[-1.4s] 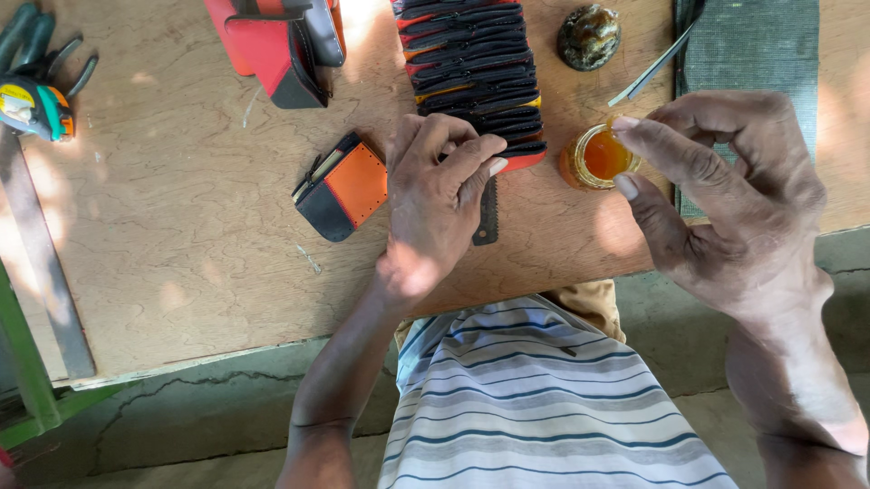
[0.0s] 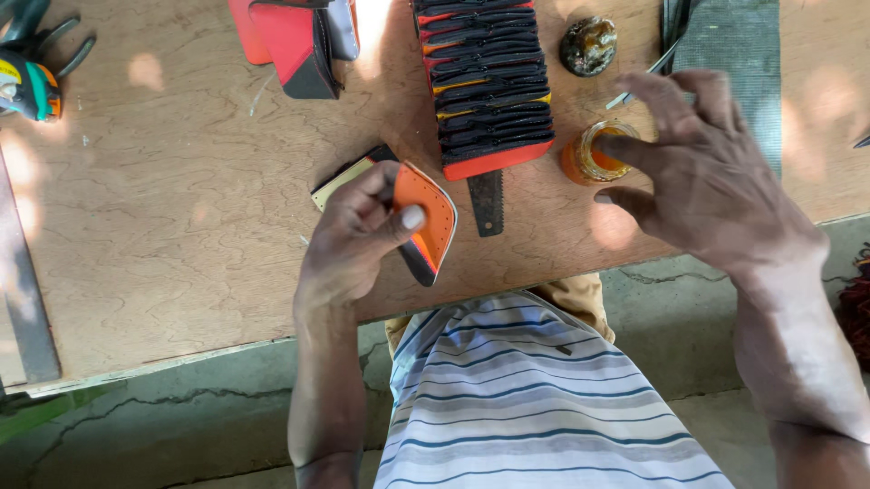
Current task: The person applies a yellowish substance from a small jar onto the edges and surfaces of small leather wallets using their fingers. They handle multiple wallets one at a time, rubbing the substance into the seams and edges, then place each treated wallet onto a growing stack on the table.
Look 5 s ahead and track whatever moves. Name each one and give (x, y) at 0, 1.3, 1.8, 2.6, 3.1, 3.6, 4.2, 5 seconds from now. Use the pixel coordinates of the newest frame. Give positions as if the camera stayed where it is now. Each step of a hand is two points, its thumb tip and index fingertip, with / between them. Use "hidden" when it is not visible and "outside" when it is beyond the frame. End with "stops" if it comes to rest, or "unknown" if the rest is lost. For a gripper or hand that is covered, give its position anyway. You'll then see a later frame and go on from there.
orange and black leather wallet: (423, 221) (436, 226) (432, 233) (451, 259) (447, 260) (447, 253) (524, 253) (546, 249)
left hand: (422, 215)/(419, 188) (445, 230)/(445, 207) (436, 238)/(435, 219) (462, 280)/(484, 246) (469, 282)/(477, 249) (466, 274)/(473, 244) (536, 263)/(547, 207) (557, 267)/(549, 201)
right hand: (610, 202)/(603, 157) (506, 241)/(497, 178) (503, 238)/(492, 186) (524, 318)/(483, 215) (521, 279)/(497, 249) (533, 276)/(499, 238) (641, 217)/(629, 159) (658, 299)/(680, 187)

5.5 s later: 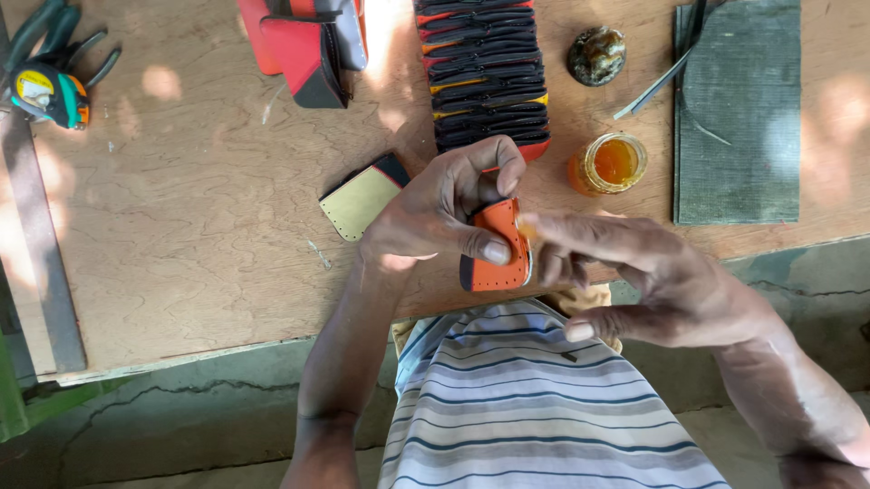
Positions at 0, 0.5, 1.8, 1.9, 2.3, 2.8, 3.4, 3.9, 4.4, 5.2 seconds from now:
orange and black leather wallet: (496, 249) (480, 227) (455, 205) (448, 225) (450, 267) (450, 266) (446, 226) (456, 194) (456, 179) (466, 197)
left hand: (509, 257)/(500, 189) (476, 221)/(470, 162) (447, 170)/(430, 151) (441, 219)/(422, 169) (453, 278)/(436, 198) (458, 277)/(435, 198) (439, 210)/(428, 169) (434, 168)/(427, 155) (442, 189)/(434, 148) (452, 234)/(436, 190)
right hand: (571, 345)/(531, 236) (543, 302)/(515, 242) (522, 295)/(456, 291) (529, 304)/(484, 264) (504, 311)/(469, 201) (508, 321)/(475, 220) (502, 309)/(462, 234) (505, 234)/(471, 190) (497, 236)/(456, 181) (636, 225)/(617, 170)

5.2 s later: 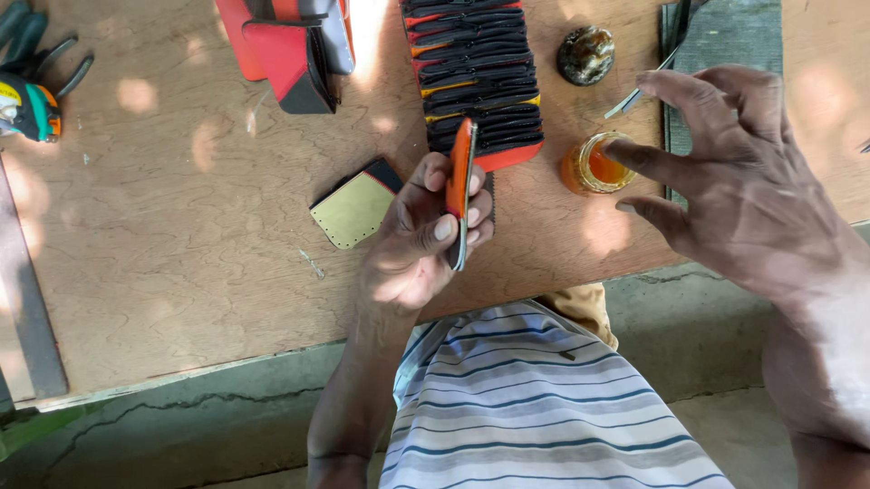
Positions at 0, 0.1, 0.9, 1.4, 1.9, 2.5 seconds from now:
orange and black leather wallet: (462, 193) (473, 198) (506, 185) (514, 201) (502, 192) (487, 177)
left hand: (450, 230)/(431, 187) (459, 234)/(440, 195) (496, 218)/(478, 180) (501, 232)/(487, 190) (481, 234)/(472, 181) (474, 192)/(466, 152)
right hand: (631, 215)/(611, 161) (631, 211)/(611, 163) (668, 220)/(706, 144) (581, 322)/(551, 175) (560, 332)/(518, 277) (531, 299)/(507, 224)

